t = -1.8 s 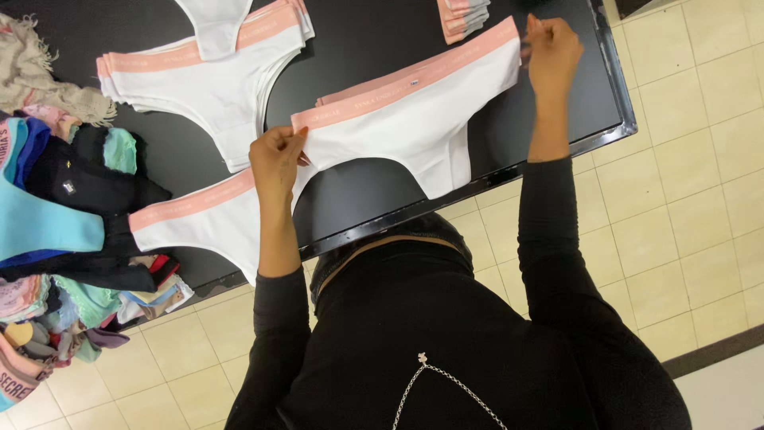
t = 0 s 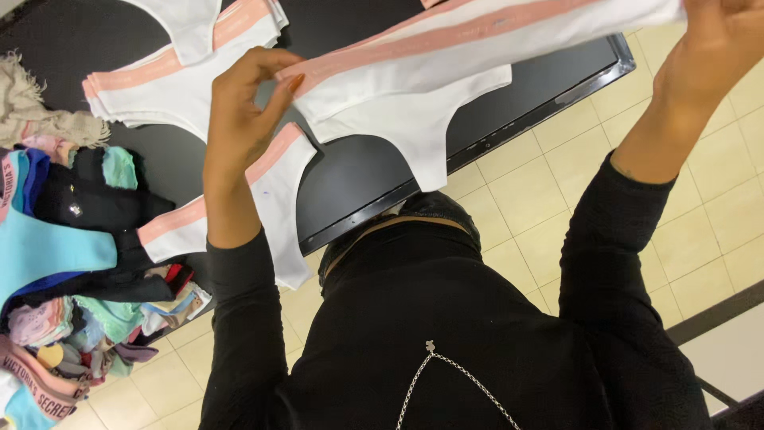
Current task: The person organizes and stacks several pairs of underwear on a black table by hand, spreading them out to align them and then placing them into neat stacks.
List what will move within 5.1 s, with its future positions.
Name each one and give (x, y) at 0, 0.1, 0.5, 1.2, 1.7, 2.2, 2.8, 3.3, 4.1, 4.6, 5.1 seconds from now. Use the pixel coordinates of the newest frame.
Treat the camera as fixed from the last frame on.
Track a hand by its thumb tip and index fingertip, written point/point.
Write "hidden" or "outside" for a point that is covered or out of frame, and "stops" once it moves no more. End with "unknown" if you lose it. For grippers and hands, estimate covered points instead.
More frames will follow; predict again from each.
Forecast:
white underwear with pink waistband: (477, 50) (462, 76) (427, 106) (420, 110) (417, 103) (489, 92) (431, 94) (426, 91) (381, 94) stops
white underwear with pink waistband: (189, 21) (189, 21) (189, 21) (189, 21) (189, 21) (189, 21) (189, 21) (189, 21) (189, 21) (189, 21) outside
white underwear with pink waistband: hidden hidden hidden hidden hidden hidden hidden hidden (193, 89) (186, 88) outside
left hand: (298, 83)/(299, 68) (276, 111)/(275, 95) (318, 97)/(308, 87) (324, 108)/(317, 100) (297, 111)/(309, 109) (313, 148)/(308, 144) (341, 112)/(337, 88) (377, 121)/(363, 79) (78, 60)/(85, 86) (97, 100)/(79, 107) outside

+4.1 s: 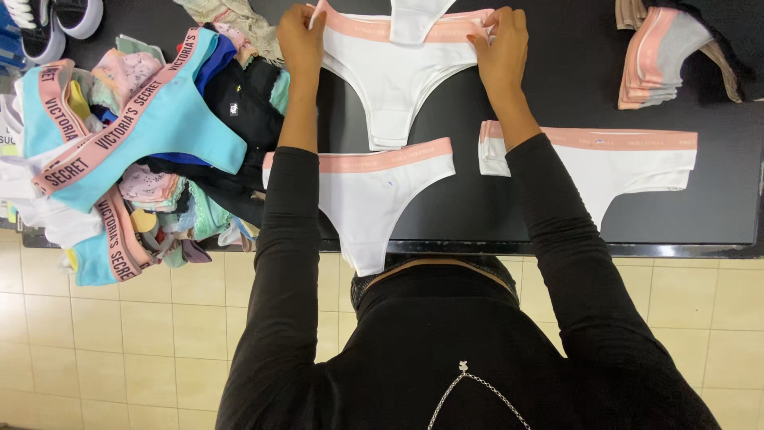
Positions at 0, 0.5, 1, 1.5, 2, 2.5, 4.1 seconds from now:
white underwear with pink waistband: (415, 17) (415, 17) outside outside outside outside hidden
white underwear with pink waistband: (396, 62) (399, 60) outside outside outside outside (336, 108)
left hand: outside/(320, 13) (325, 31)/(310, 29) outside outside outside outside (218, 133)/(207, 145)
right hand: (472, 28)/(484, 16) (489, 21)/(498, 29) outside outside outside outside (447, 88)/(460, 87)

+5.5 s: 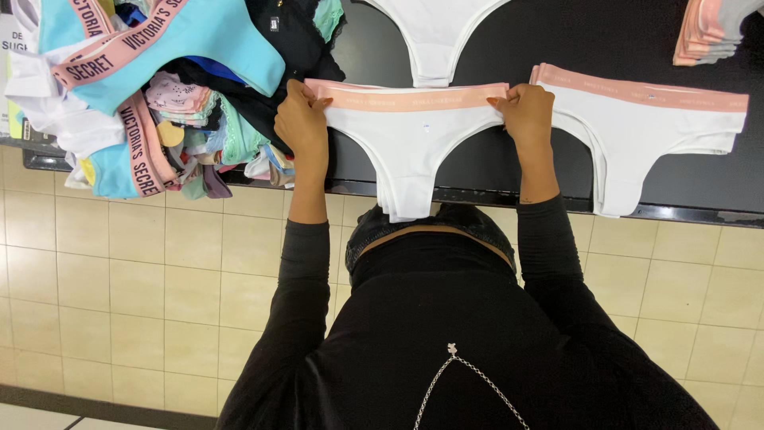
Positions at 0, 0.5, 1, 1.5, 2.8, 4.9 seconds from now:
white underwear with pink waistband: (408, 134) (408, 131) (536, 29) outside hidden outside
left hand: (329, 100)/(309, 98) (326, 100)/(307, 96) (403, 2)/(388, 2) outside outside outside
right hand: (492, 98)/(502, 96) (497, 103)/(506, 102) (660, 40)/(689, 38) unknown

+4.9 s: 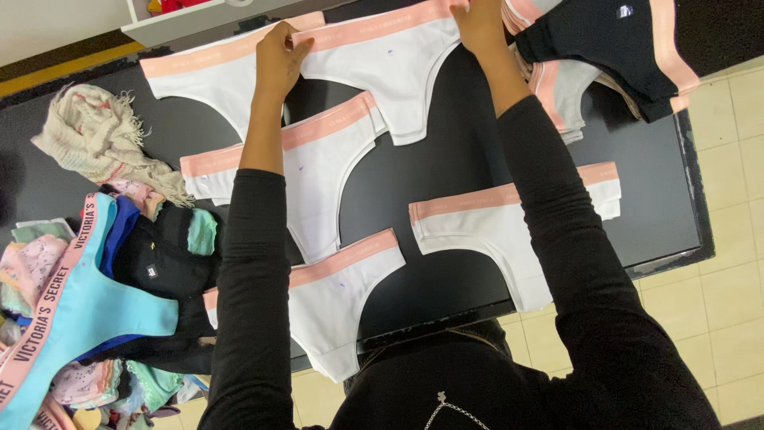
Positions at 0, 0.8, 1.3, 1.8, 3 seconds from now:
white underwear with pink waistband: (394, 60) (422, 85) (420, 83) (409, 77) hidden
left hand: (325, 27)/(310, 30) (379, 36)/(355, 19) (370, 38)/(347, 25) (315, 53)/(298, 36) (122, 309)/(99, 339)

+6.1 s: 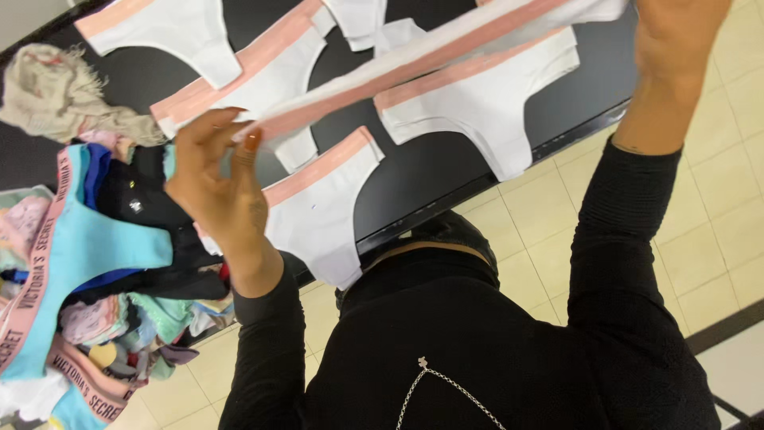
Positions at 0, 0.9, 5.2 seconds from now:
stack of white underwear with pink waistbands: (263, 84) (263, 84) (500, 114)
white underwear with pink waistband: (418, 60) (479, 99) hidden
left hand: (253, 125)/(234, 118) (381, 101)/(375, 105) (386, 120)/(374, 108)

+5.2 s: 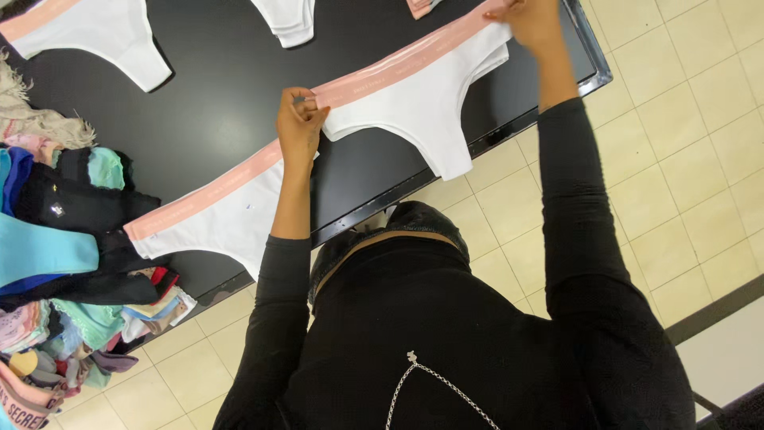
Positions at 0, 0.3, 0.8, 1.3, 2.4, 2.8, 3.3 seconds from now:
small stack of white underwear: (233, 215) (233, 215) (233, 215) (232, 226) (406, 115) (442, 87) (387, 109)
stack of white underwear with pink waistbands: (424, 96) (420, 94) (415, 100) (399, 132) (399, 132) hidden hidden
left hand: (328, 108)/(314, 95) (318, 110)/(314, 100) (314, 107)/(311, 77) (223, 198)/(200, 170) (259, 132)/(225, 107) (347, 93)/(328, 88) (289, 112)/(275, 111)

